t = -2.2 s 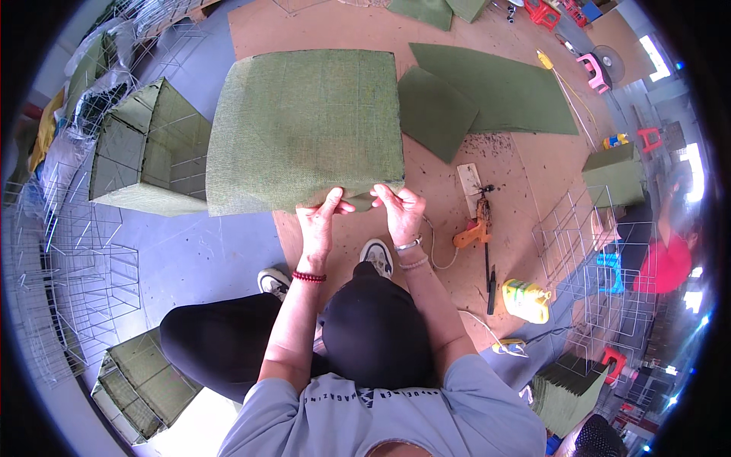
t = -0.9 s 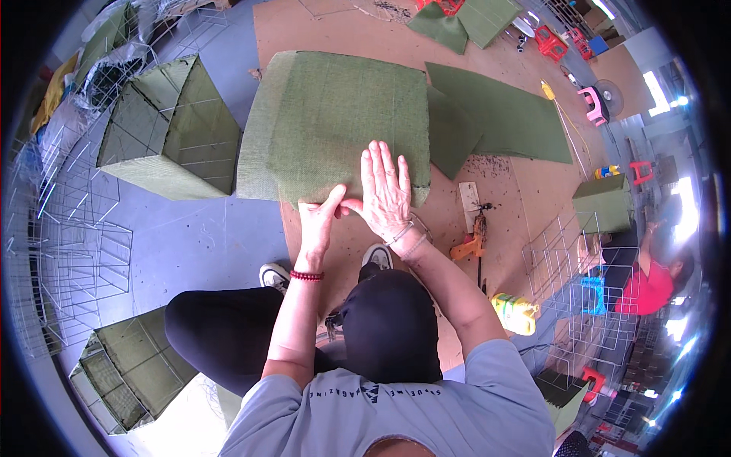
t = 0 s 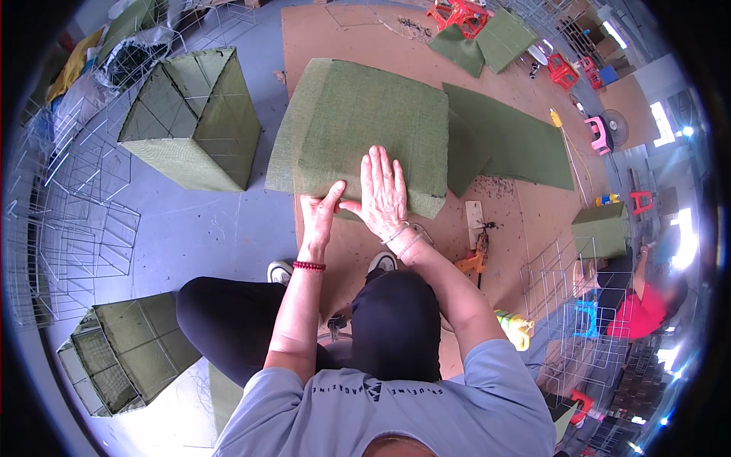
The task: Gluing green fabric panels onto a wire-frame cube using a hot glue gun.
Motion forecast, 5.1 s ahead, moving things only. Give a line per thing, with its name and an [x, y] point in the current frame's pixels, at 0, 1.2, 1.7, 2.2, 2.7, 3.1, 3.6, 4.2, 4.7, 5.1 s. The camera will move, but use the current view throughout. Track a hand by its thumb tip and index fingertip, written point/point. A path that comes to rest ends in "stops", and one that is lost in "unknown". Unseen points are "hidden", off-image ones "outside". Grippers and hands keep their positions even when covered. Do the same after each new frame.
green fabric-covered wire cube: [363, 135] [356, 135] [360, 131] [374, 137] [374, 139] [376, 136] [374, 134] [378, 134] [370, 133] [368, 128]
left hand: [342, 181]/[341, 190] [314, 176]/[318, 190] [287, 175]/[293, 186] [344, 167]/[335, 126] [340, 181]/[341, 138] [368, 188]/[374, 147] [365, 182]/[373, 144] [361, 190]/[367, 151] [367, 193]/[373, 154] [376, 197]/[377, 159]
right hand: [343, 206]/[368, 156] [312, 209]/[324, 152] [292, 208]/[292, 153] [323, 229]/[318, 194] [357, 182]/[373, 145] [383, 194]/[404, 154] [395, 184]/[427, 148] [425, 113]/[449, 101] [404, 91]/[430, 74] unknown

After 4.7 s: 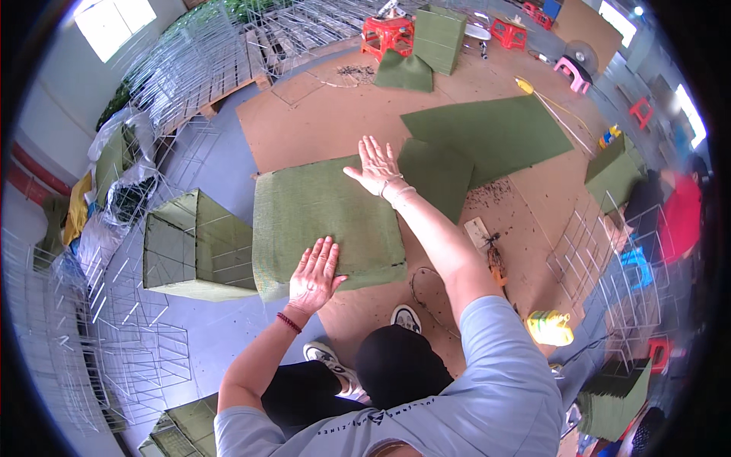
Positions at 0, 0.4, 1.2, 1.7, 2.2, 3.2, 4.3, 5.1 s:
green fabric-covered wire cube: [328, 224] [321, 224] [335, 218] [361, 208] [353, 209] [341, 222] [349, 233] [335, 248]
orange hot glue gun: [497, 268] [497, 268] [497, 268] [497, 268] [497, 268] [486, 267] [533, 270] [364, 312]
left hand: [344, 278]/[333, 245] [351, 279]/[338, 248] [285, 247]/[296, 244] [247, 265]/[256, 258] [287, 230]/[287, 223] [334, 274]/[318, 241] [320, 279]/[327, 267] [312, 267]/[317, 259]

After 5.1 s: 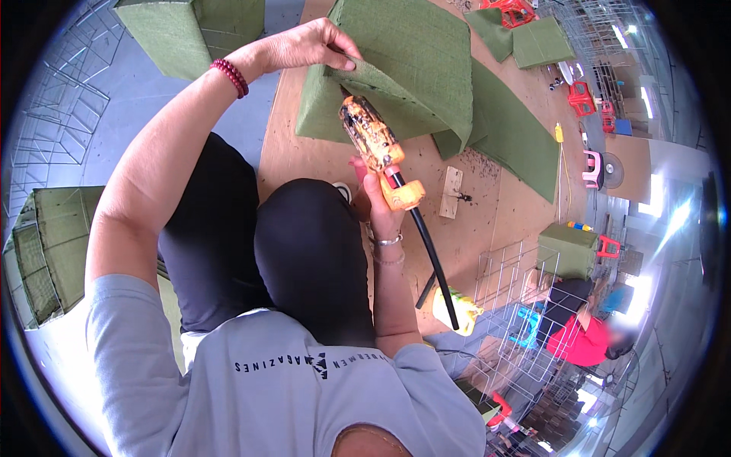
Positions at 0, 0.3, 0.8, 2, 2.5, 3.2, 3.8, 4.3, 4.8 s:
orange hot glue gun: [378, 152] [373, 147] [370, 145] [397, 156] [383, 152] [383, 152] [395, 155] [406, 161] [417, 166]
left hand: [352, 66]/[360, 65] [352, 66]/[359, 65] [354, 66]/[359, 65] [342, 61]/[349, 62] stops
right hand: [366, 175]/[360, 159] [362, 169]/[359, 155] [351, 165]/[360, 152] [376, 168]/[374, 164] [358, 168]/[366, 168] [357, 168]/[365, 170] [368, 166]/[374, 166] [383, 168]/[379, 169] [395, 169]/[391, 169]

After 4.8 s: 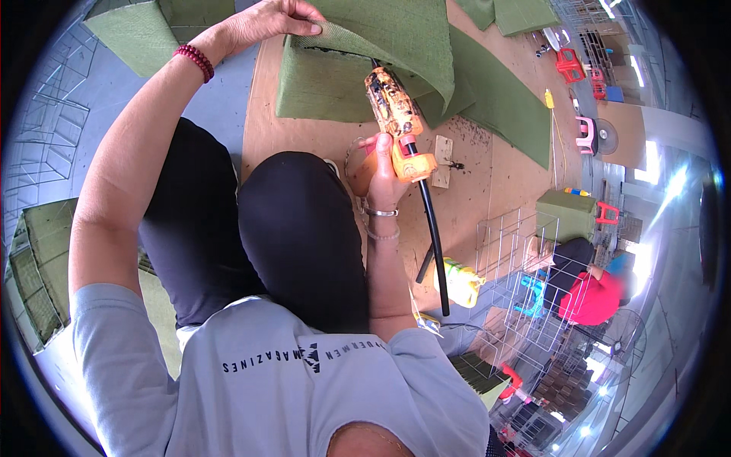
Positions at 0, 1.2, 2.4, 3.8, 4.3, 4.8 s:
green fabric-covered wire cube: [372, 46] [369, 50] [370, 72] stops
orange hot glue gun: [399, 123] [430, 136] [444, 143] [451, 146] [451, 148] [444, 144]
left hand: [315, 29]/[317, 33] [315, 27]/[316, 31] [399, 50]/[382, 43] [402, 46]/[387, 41] stops
right hand: [380, 136]/[375, 136] [417, 140]/[414, 140] [438, 141]/[433, 142] [449, 142]/[439, 142] [449, 142]/[442, 140] [441, 140]/[430, 141]

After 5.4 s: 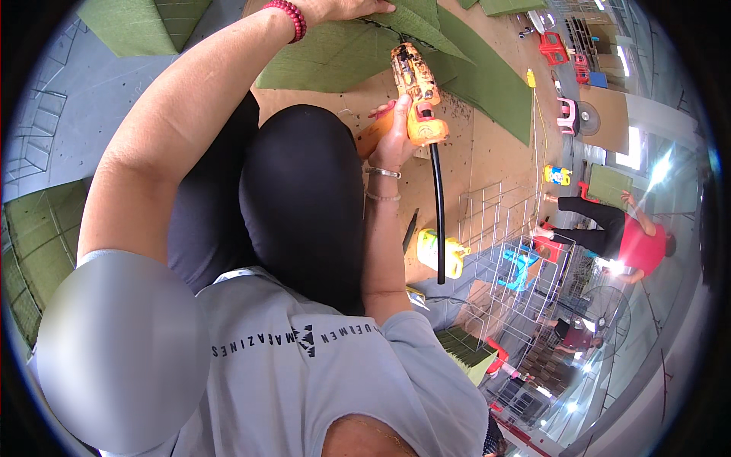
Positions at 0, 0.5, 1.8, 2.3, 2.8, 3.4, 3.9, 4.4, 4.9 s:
green fabric-covered wire cube: [352, 39] [353, 41] [346, 35] [343, 37] [348, 30] [349, 26] [352, 29] [348, 23] [377, 7]
orange hot glue gun: [416, 97] [411, 95] [393, 90] [387, 89] [376, 84] [362, 79] [350, 76] [414, 143] [429, 189]
left hand: [389, 8]/[371, 4] [389, 10]/[373, 6] outside [337, 1]/outside outside outside outside [276, 10]/[273, 9] outside
right hand: [406, 97]/[400, 100] [398, 96]/[392, 98] [377, 93]/[371, 96] [367, 92]/[363, 100] [355, 89]/[349, 96] unknown

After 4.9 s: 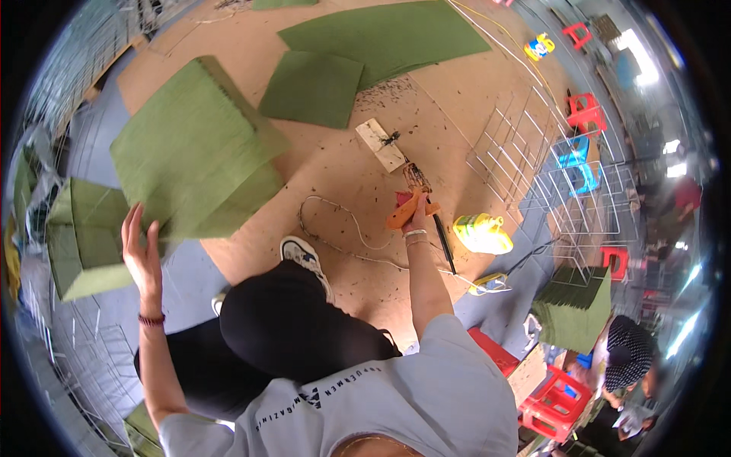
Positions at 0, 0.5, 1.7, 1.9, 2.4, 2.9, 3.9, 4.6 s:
green fabric-covered wire cube: [196, 151] [191, 165] [174, 187] [177, 184] [180, 180] [180, 182] [165, 189] [166, 185]
orange hot glue gun: [415, 200] [401, 175] [387, 175] stops
left hand: [151, 223]/[139, 206] [184, 265]/[178, 258] [213, 240]/[230, 228] [232, 218]/[232, 210] [235, 213]/[238, 210] [247, 220]/[249, 209] [199, 242]/[202, 232] [182, 247]/[178, 238]
right hand: [428, 193]/[413, 190] [410, 167]/[399, 169] [268, 201]/[266, 204] [271, 205]/[274, 205] [271, 195]/[274, 188] [214, 243]/[196, 182] [193, 237]/[175, 181] [191, 258]/[168, 213]

